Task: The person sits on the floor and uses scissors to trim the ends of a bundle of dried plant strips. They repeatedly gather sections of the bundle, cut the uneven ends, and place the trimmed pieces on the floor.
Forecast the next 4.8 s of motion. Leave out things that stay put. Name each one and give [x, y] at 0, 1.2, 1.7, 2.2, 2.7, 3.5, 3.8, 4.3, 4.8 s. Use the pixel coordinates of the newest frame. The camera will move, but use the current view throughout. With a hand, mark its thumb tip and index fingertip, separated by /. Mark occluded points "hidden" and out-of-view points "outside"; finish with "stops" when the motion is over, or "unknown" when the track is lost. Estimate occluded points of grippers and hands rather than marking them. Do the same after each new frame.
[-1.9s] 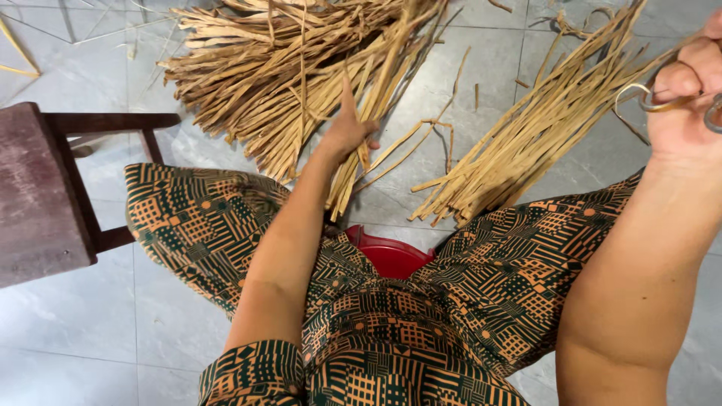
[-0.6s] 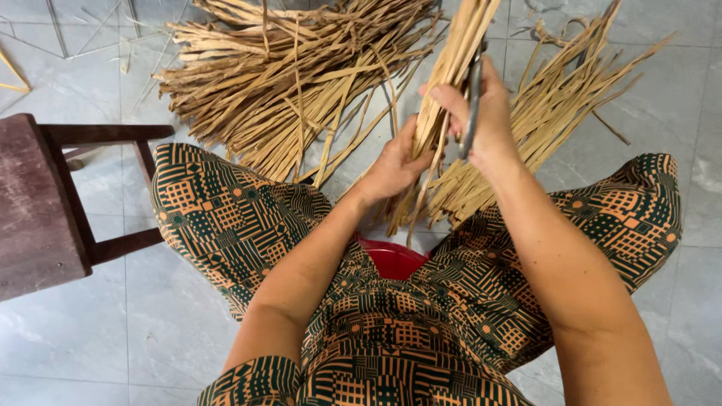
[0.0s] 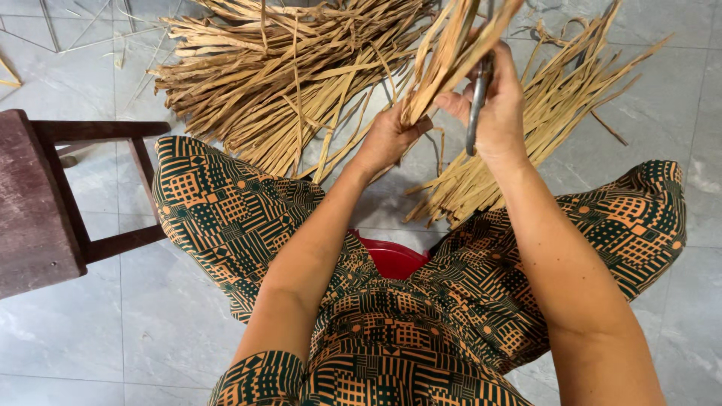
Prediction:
metal scissors: [483, 74] [439, 96] [441, 94] [567, 68] [492, 84] [495, 85] [493, 82] [530, 62] [586, 63]
small bundle of dried plant strips: [434, 81] [436, 86] [439, 77] [483, 95] [461, 89] [395, 81] [396, 78] [395, 59] [374, 48]
left hand: [427, 128]/[426, 108] [437, 134]/[432, 112] [441, 137]/[437, 129] [459, 90]/[472, 77] [473, 125]/[478, 90] [421, 90]/[413, 80] [422, 91]/[417, 86] [410, 63]/[414, 54] [388, 52]/[383, 78]
right hand: [435, 99]/[467, 42] [414, 118]/[428, 83] [415, 112]/[428, 89] [529, 37]/[533, 28] [457, 85]/[479, 48] [469, 113]/[489, 78] [468, 114]/[486, 81] [494, 94]/[526, 40] [534, 101]/[568, 51]

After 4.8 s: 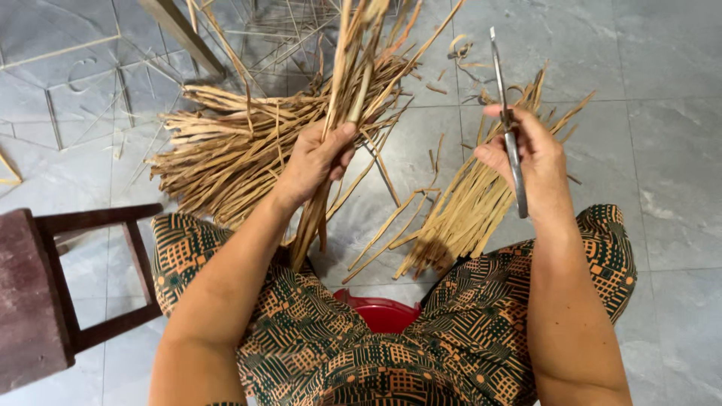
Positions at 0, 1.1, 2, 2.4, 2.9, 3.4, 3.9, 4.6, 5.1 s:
metal scissors: [507, 122] [489, 128] [453, 145] [457, 147] [519, 111] [512, 115] [542, 106] [543, 102] [518, 107]
small bundle of dried plant strips: [338, 124] [327, 138] [360, 152] [351, 144] [351, 148] [343, 140] [345, 149] [348, 150] [370, 169]
left hand: [350, 127]/[349, 146] [343, 150]/[333, 168] [370, 169]/[365, 186] [358, 161]/[350, 180] [355, 173]/[341, 188] [348, 169]/[337, 183] [351, 176]/[338, 189] [353, 179]/[342, 191] [372, 197]/[365, 210]
right hand: [474, 153]/[492, 114] [454, 160]/[468, 134] [422, 174]/[450, 138] [432, 172]/[454, 140] [489, 136]/[499, 113] [477, 140]/[493, 117] [508, 127]/[520, 106] [508, 125]/[513, 108] [487, 140]/[501, 111]

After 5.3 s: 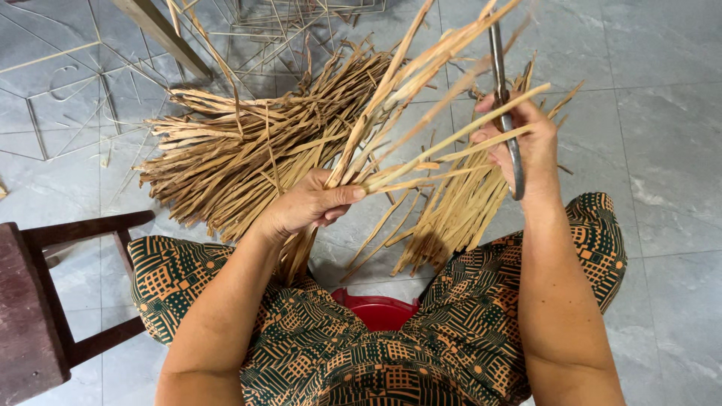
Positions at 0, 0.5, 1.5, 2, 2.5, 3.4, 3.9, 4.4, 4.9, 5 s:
metal scissors: [502, 99] [539, 95] [499, 114] [509, 108] [502, 105] [557, 65] [549, 84] [466, 128] [442, 135] [439, 138]
small bundle of dried plant strips: [355, 167] [354, 149] [362, 149] [375, 154] [374, 152] [357, 163] [341, 146] [334, 143] [351, 148] [352, 148]
left hand: [362, 192]/[357, 205] [358, 175]/[349, 191] [362, 176]/[365, 169] [364, 181]/[369, 153] [362, 180]/[365, 161] [361, 188]/[357, 198] [348, 160]/[338, 182] [343, 148]/[335, 177] [358, 159]/[355, 180] [360, 159]/[355, 182]
right hand: [473, 134]/[484, 108] [495, 124]/[516, 101] [464, 135]/[487, 107] [469, 136]/[496, 92] [464, 134]/[488, 102] [517, 87]/[528, 76] [516, 97]/[523, 90] [441, 156]/[455, 124] [421, 168]/[439, 134] [418, 169]/[436, 134]

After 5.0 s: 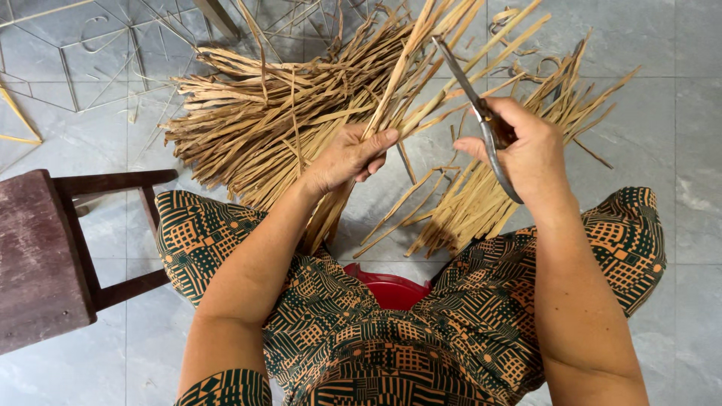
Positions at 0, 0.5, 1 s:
left hand: [393, 131]/[386, 156] [374, 112]/[378, 143] [390, 134]/[383, 160]

